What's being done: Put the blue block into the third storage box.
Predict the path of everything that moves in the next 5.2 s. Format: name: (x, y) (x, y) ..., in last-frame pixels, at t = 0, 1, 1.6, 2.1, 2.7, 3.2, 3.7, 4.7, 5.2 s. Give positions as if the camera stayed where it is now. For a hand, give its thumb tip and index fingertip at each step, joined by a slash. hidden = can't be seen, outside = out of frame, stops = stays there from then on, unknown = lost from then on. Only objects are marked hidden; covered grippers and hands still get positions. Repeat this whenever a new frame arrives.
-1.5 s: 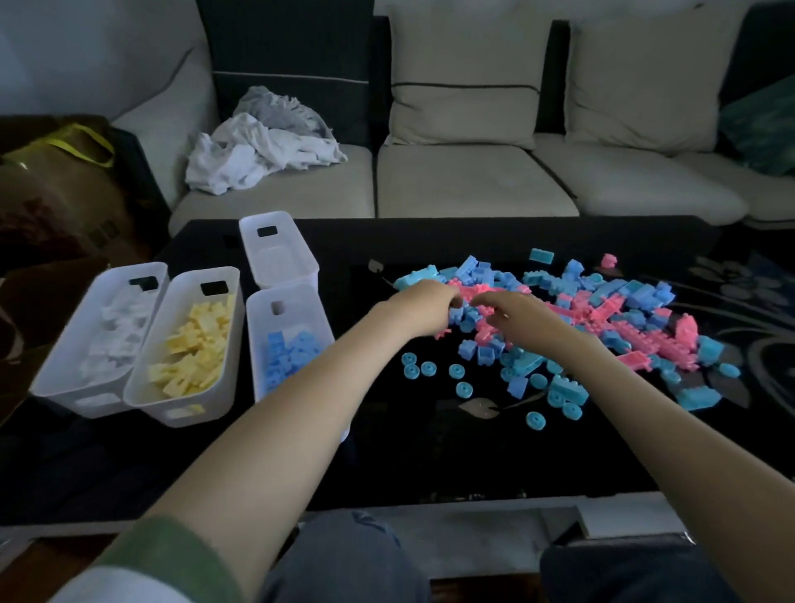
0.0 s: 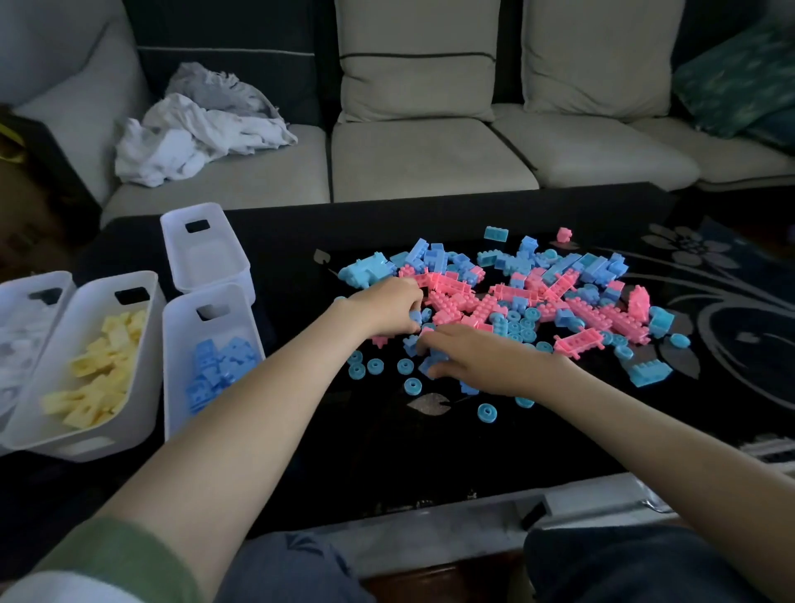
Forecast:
handful of blue blocks: (419, 317) (394, 307) (385, 296) hidden hidden (368, 312) (250, 299) hidden hidden
small pink block: hidden hidden (401, 295) (399, 303) (400, 310) (409, 325) hidden hidden hidden
handful of blue blocks: (434, 362) (424, 359) (419, 309) (420, 311) (421, 314) (428, 315) (399, 332) (445, 364) (468, 380)
left hand: (416, 321)/(412, 314) (393, 313)/(390, 309) (383, 283)/(392, 289) (399, 288)/(404, 300) (398, 296)/(404, 302) (363, 283)/(357, 287) (257, 276)/(254, 283) (405, 372)/(409, 344) (436, 372)/(425, 358)
right hand: (427, 368)/(417, 353) (408, 374)/(405, 364) (390, 307)/(388, 300) (405, 316)/(396, 304) (403, 316)/(402, 300) (413, 324)/(411, 302) (388, 335)/(378, 323) (451, 352)/(433, 351) (465, 386)/(460, 371)

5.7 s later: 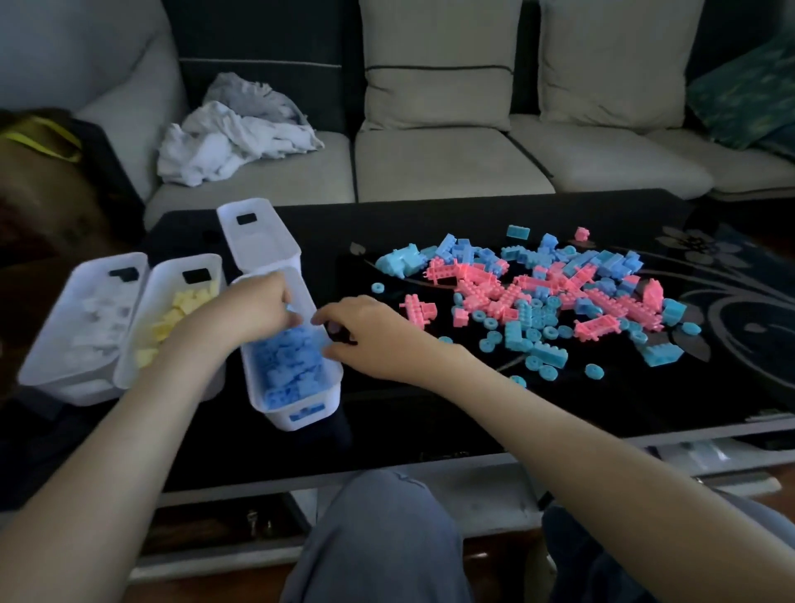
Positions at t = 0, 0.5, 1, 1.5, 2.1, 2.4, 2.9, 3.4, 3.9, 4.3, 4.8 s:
long blue block: (446, 245) (446, 245) (448, 256) (456, 261) (371, 235) (299, 278) hidden hidden hidden hidden hidden
handful of blue blocks: hidden (432, 248) (426, 265) (397, 257) (346, 243) (245, 286) (272, 315) hidden hidden hidden hidden
left hand: (304, 319)/(289, 313) (413, 244)/(420, 238) (425, 259)/(425, 262) (431, 261)/(430, 256) (344, 246)/(354, 245) (267, 299)/(257, 308) (247, 324)/(274, 321) (361, 264)/(367, 248) (469, 264)/(463, 261) (479, 277)/(470, 281) (414, 278)/(417, 275)
right hand: (323, 341)/(311, 314) (490, 245)/(476, 232) (447, 264)/(436, 250) (449, 269)/(445, 252) (349, 245)/(355, 242) (284, 297)/(277, 264) (291, 382)/(286, 398) (425, 252)/(410, 253) (480, 278)/(466, 272) (478, 274)/(473, 273) (464, 278)/(450, 273)

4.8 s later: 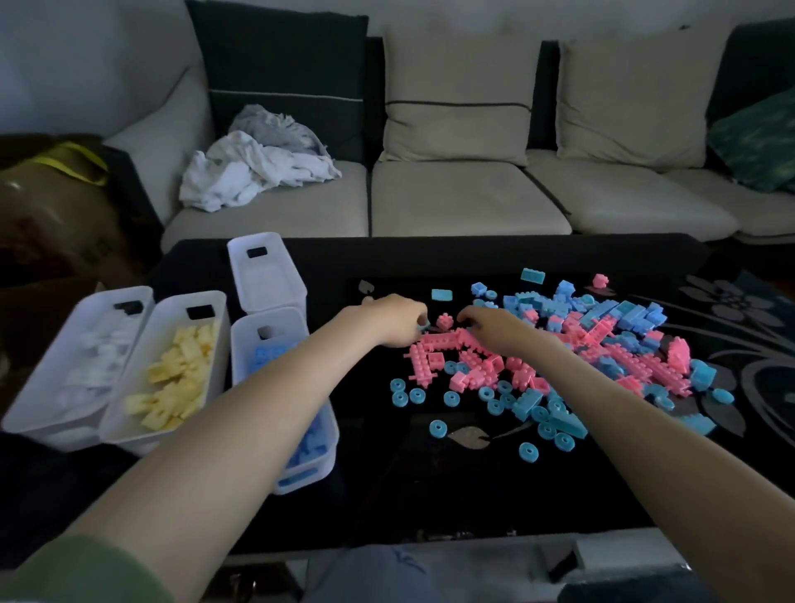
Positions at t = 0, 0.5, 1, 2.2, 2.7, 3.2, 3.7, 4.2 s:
handful of blue blocks: (483, 327) (468, 332) (314, 359) hidden hidden hidden hidden hidden
handful of blue blocks: hidden hidden hidden hidden hidden (536, 288) (566, 317) (549, 304)
left hand: (420, 327)/(425, 322) (334, 329)/(356, 324) (250, 328)/(270, 309) (237, 326)/(256, 313) (435, 280)/(452, 273) (485, 297)/(505, 286) (489, 288)/(498, 271) (541, 318)/(520, 318)
right hand: (474, 326)/(460, 319) (468, 329)/(458, 326) (297, 375)/(282, 348) (303, 369)/(316, 348) (542, 295)/(533, 288) (521, 286)/(515, 278) (549, 322)/(543, 318) (545, 340)/(538, 327)

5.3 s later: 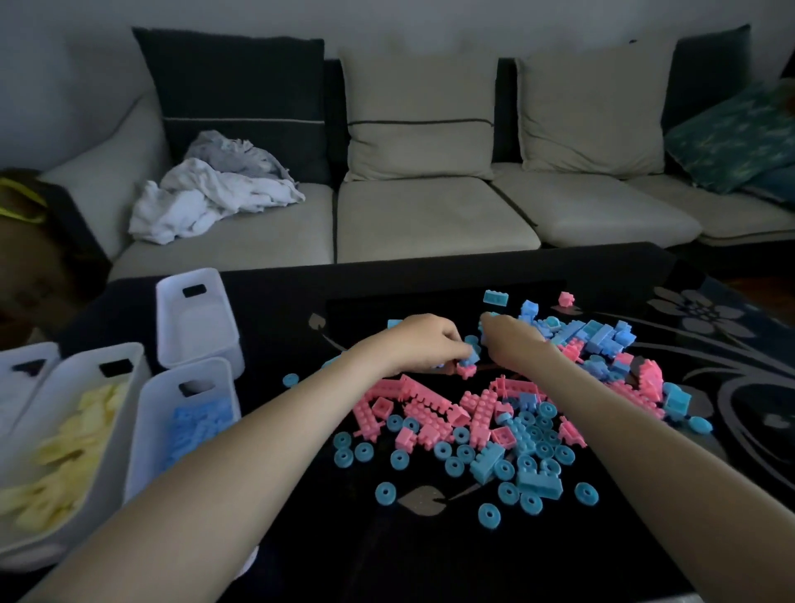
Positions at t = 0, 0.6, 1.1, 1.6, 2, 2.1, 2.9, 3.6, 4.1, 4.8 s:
handful of blue blocks: (483, 326) (356, 330) (184, 439) hidden hidden hidden hidden hidden hidden hidden
small blue block: (468, 356) (301, 398) hidden hidden hidden hidden hidden hidden hidden hidden
left hand: (472, 349)/(465, 355) (304, 383)/(293, 398) (178, 399)/(167, 419) (386, 380)/(397, 343) (500, 409)/(517, 392) (495, 402)/(501, 391) (518, 393)/(516, 359) (508, 356)/(510, 361) (546, 356)/(555, 350) (537, 353)/(538, 361)
right hand: (496, 338)/(489, 325) (341, 339)/(351, 330) (182, 489)/(171, 401) (453, 373)/(426, 366) (542, 412)/(520, 385) (531, 416)/(517, 389) (516, 383)/(514, 375) (584, 362)/(581, 365) (537, 340)/(535, 336) (537, 365)/(544, 341)

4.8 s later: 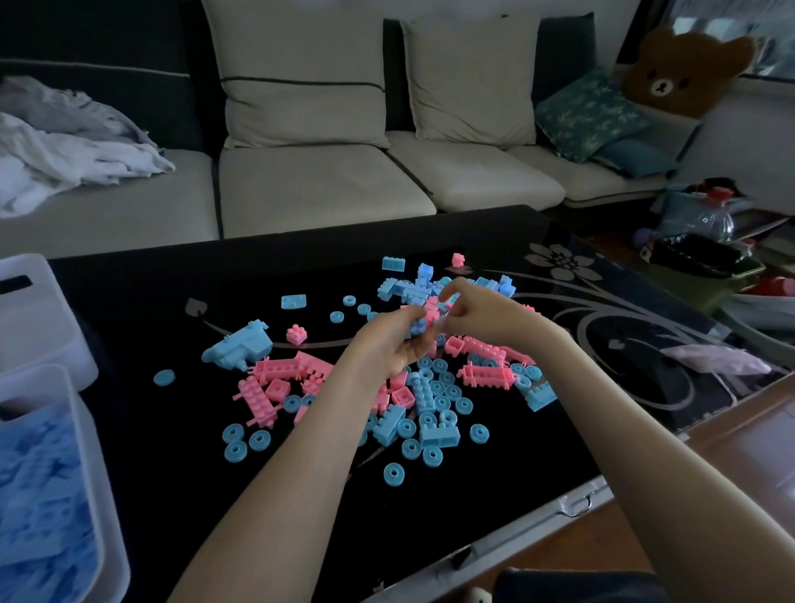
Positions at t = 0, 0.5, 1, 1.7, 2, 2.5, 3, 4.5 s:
handful of blue blocks: (420, 326) (429, 324) (279, 375) hidden hidden hidden hidden hidden
small pink block: (432, 310) (448, 322) hidden hidden hidden hidden hidden hidden
handful of blue blocks: hidden hidden hidden hidden hidden hidden (443, 297) (377, 326)
left hand: (430, 312)/(432, 320) (438, 309)/(440, 319) (302, 354)/(297, 373) (207, 367)/(185, 339) (343, 315)/(360, 297) (389, 292)/(409, 282) (394, 288)/(407, 293) (274, 357)/(277, 347)
right hand: (430, 324)/(437, 300) (445, 303)/(444, 295) (298, 335)/(276, 340) (262, 364)/(244, 339) (432, 283)/(406, 264) (434, 294)/(411, 285) (436, 309)/(424, 294) (395, 321)/(370, 318)

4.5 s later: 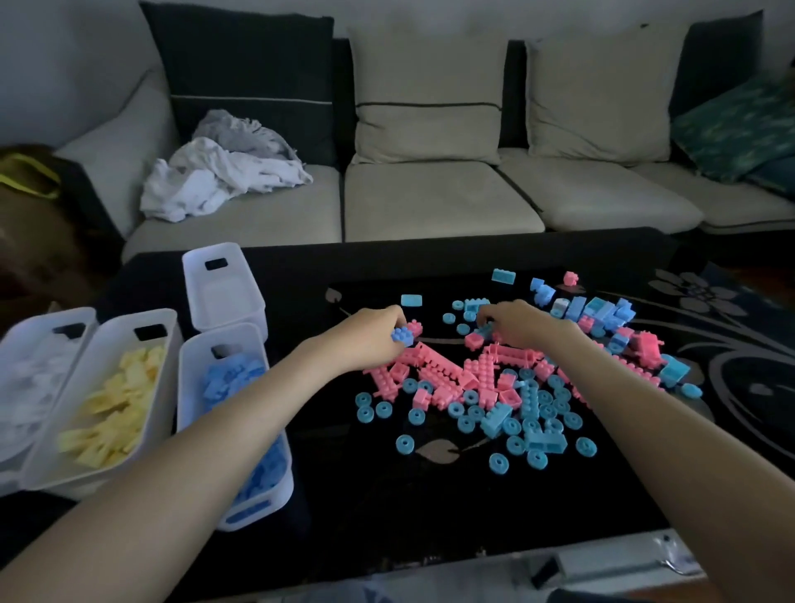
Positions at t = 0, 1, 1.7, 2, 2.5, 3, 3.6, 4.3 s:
handful of blue blocks: (402, 334) (359, 348) (389, 354) (245, 332) (236, 400) hidden hidden hidden
handful of blue blocks: (486, 331) (495, 333) (501, 335) (357, 327) (261, 406) hidden hidden hidden
long blue block: hidden hidden hidden hidden hidden (594, 332) (594, 314) (593, 298)
left hand: (404, 342)/(405, 334) (369, 358)/(366, 340) (397, 360)/(396, 354) (258, 333)/(229, 319) (224, 404)/(245, 379) (272, 368)/(275, 330) (536, 311)/(559, 284) (541, 303)/(540, 298)
right hand: (504, 328)/(479, 323) (484, 316)/(476, 314) (497, 337)/(491, 318) (341, 331)/(329, 308) (260, 418)/(245, 395) (290, 387)/(267, 381) (598, 328)/(563, 309) (585, 313)/(585, 311)

